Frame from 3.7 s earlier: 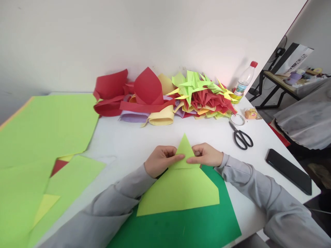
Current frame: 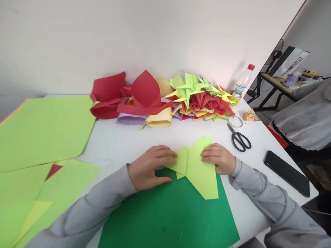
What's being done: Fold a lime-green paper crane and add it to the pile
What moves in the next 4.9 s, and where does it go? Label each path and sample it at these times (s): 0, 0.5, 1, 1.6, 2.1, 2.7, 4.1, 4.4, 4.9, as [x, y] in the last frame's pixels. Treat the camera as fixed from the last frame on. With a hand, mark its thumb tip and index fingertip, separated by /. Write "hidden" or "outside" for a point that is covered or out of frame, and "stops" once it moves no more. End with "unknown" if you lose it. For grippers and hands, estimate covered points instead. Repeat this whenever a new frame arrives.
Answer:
lime-green folded paper: [197, 165] [198, 165] [199, 152] [196, 151] [191, 151] [190, 152] [192, 153] [191, 153] [194, 147]
left hand: [173, 176]/[177, 163] [183, 184]/[184, 169] [181, 156]/[181, 157] [181, 152]/[177, 155] [175, 149]/[174, 155] [187, 163]/[178, 166] [195, 172]/[193, 180] [192, 170]/[190, 176] [195, 170]/[190, 178]
right hand: [207, 165]/[201, 163] [209, 164]/[201, 163] [204, 160]/[203, 160] [202, 148]/[211, 152] [191, 165]/[187, 154] [192, 162]/[189, 156] [196, 173]/[190, 163] [211, 147]/[204, 145] [200, 151]/[204, 158]

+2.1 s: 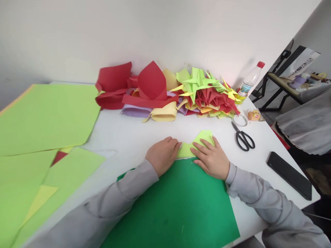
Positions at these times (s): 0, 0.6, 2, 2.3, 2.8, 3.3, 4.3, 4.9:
lime-green folded paper: [194, 147] [194, 148] [197, 149] [195, 148] [198, 142] [204, 154] [208, 157] [205, 162]
left hand: [179, 144]/[177, 150] [192, 158]/[182, 161] [200, 167]/[196, 175] [197, 165]/[193, 171] [200, 165]/[193, 173] [197, 171]/[198, 175] [205, 169]/[199, 178] [204, 171]/[200, 180]
right hand: [194, 161]/[190, 150] [195, 158]/[192, 151] [200, 168]/[194, 158] [215, 144]/[208, 141] [205, 147]/[207, 154] [218, 146]/[215, 139] [212, 145]/[214, 145] [210, 147]/[210, 149]

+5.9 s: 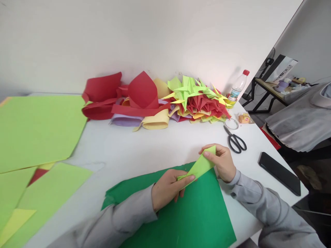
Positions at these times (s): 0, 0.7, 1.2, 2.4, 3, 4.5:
lime-green folded paper: [199, 167] [201, 171] [206, 172] [200, 163] [199, 164] [192, 157]
left hand: [197, 177]/[194, 186] [189, 188]/[197, 187] [193, 184]/[201, 191] [197, 175]/[196, 183] [196, 172]/[197, 184] [192, 164]/[193, 173]
right hand: [202, 153]/[202, 150] [189, 187]/[188, 190] [191, 180]/[192, 186] [197, 161]/[204, 142] [197, 162]/[200, 149] [189, 170]/[187, 167]

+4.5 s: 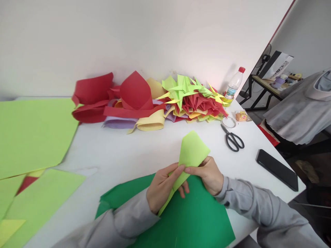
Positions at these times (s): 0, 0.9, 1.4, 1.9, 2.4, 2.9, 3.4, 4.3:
lime-green folded paper: [188, 158] [184, 156] [185, 155] [187, 155] [186, 154] [183, 155] [187, 156] [189, 150]
left hand: [188, 165]/[190, 174] [183, 161]/[189, 169] [183, 160]/[184, 173] [186, 163]/[188, 175] [185, 161]/[188, 173] [181, 160]/[182, 173] [185, 163]/[187, 174] [188, 172]/[181, 177]
right hand: [185, 171]/[184, 168] [202, 144]/[201, 153] [183, 177]/[180, 173] [182, 174]/[187, 181] [188, 162]/[190, 179] [210, 137]/[206, 145] [181, 175]/[183, 178] [198, 148]/[200, 156]

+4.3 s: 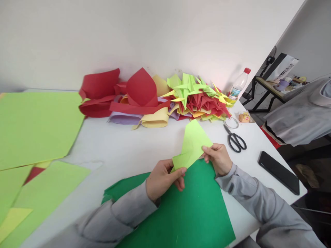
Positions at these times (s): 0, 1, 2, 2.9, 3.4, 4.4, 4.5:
lime-green folded paper: [193, 148] [211, 137] [207, 148] [205, 148] [191, 156] [185, 170] [185, 170]
left hand: [191, 170]/[183, 174] [191, 173]/[183, 179] [191, 171]/[174, 177] [188, 168]/[183, 175] [179, 170]/[167, 174] [177, 172]/[173, 174] [177, 172]/[173, 173]
right hand: [201, 147]/[203, 155] [204, 145]/[207, 156] [191, 164]/[194, 172] [190, 165]/[191, 172] [212, 140]/[215, 140] [189, 169]/[190, 162] [190, 169]/[191, 163]

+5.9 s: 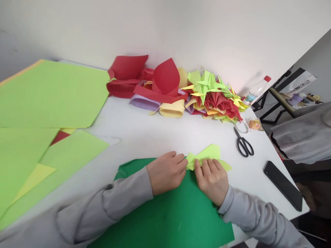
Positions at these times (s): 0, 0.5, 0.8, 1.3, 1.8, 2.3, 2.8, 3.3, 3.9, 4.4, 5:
left hand: [185, 168]/[178, 173] [184, 173]/[179, 178] [179, 172]/[177, 174] [175, 174]/[170, 178] [171, 172]/[170, 175] [167, 172]/[167, 170] [166, 169]/[158, 174] [162, 167]/[155, 173] [166, 166]/[155, 174] [158, 156]/[154, 161] [186, 209]/[180, 176]
right hand: [200, 168]/[195, 160] [196, 174]/[191, 163] [193, 174]/[188, 164] [188, 178]/[182, 165] [189, 177]/[183, 164] [188, 177]/[183, 165] [186, 176]/[183, 169] [187, 177]/[184, 171] [187, 177]/[185, 171] [191, 177]/[186, 166] [190, 180]/[186, 166]

